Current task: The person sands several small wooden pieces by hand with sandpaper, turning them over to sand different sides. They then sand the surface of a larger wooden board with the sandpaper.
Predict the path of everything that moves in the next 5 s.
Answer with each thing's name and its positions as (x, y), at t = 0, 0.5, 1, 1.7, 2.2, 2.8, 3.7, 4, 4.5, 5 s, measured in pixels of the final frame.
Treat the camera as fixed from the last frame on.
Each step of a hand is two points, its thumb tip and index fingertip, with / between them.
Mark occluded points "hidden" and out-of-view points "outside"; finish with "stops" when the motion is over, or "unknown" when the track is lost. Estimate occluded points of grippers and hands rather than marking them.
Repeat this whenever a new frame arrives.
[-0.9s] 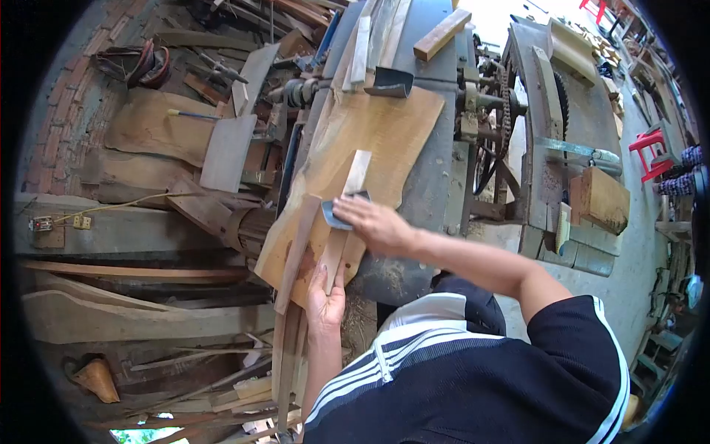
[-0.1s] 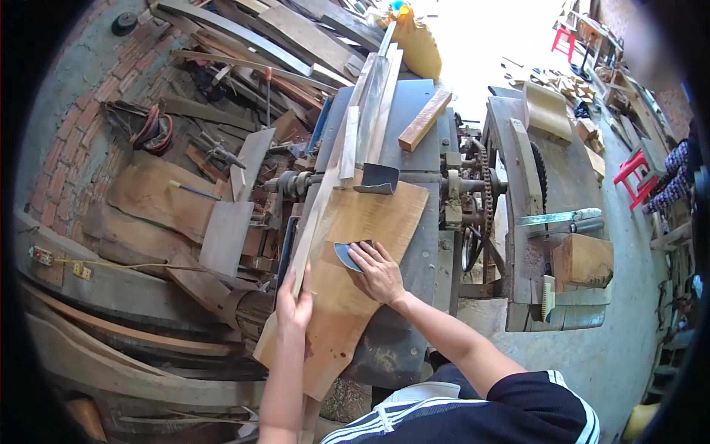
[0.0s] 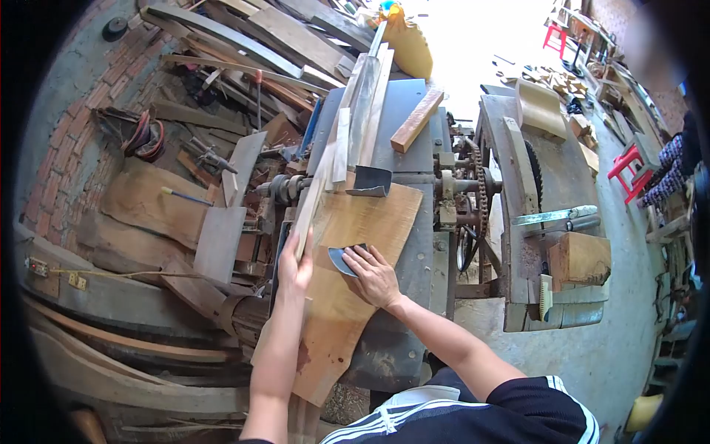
pale wooden slat: (315, 200) (334, 143) (336, 117) (582, 298) (558, 351) (567, 301) (571, 298) (566, 300) (557, 301) (557, 301)
short whitish wooden slat: (341, 144) (347, 134) (352, 118) (590, 288) (566, 343) (574, 296) (576, 295) (570, 297) (558, 296) (558, 296)
left hand: (294, 233)/(301, 226) (350, 166)/(330, 159) (341, 162)/(332, 149) (529, 308)/(557, 285) (525, 341)/(553, 332) (531, 295)/(556, 284) (544, 308)/(570, 289) (537, 304)/(561, 287) (438, 301)/(447, 270) (278, 397)/(260, 392)

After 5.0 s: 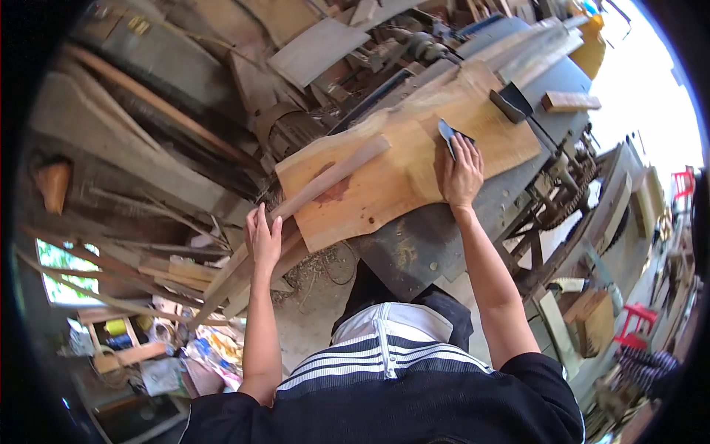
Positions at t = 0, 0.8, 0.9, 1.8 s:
blue-grey sandpaper piece: (449, 137) (448, 139) (450, 137) (426, 142)
pinkish-brown wooden slat: (330, 179) (335, 173) (338, 169) (388, 168)
left hand: (278, 218)/(263, 202) (289, 212)/(282, 206) (287, 203)/(289, 200) (334, 172)/(350, 160)
right hand: (447, 153)/(454, 137) (448, 157)/(454, 137) (449, 154)/(454, 136) (423, 173)/(425, 146)

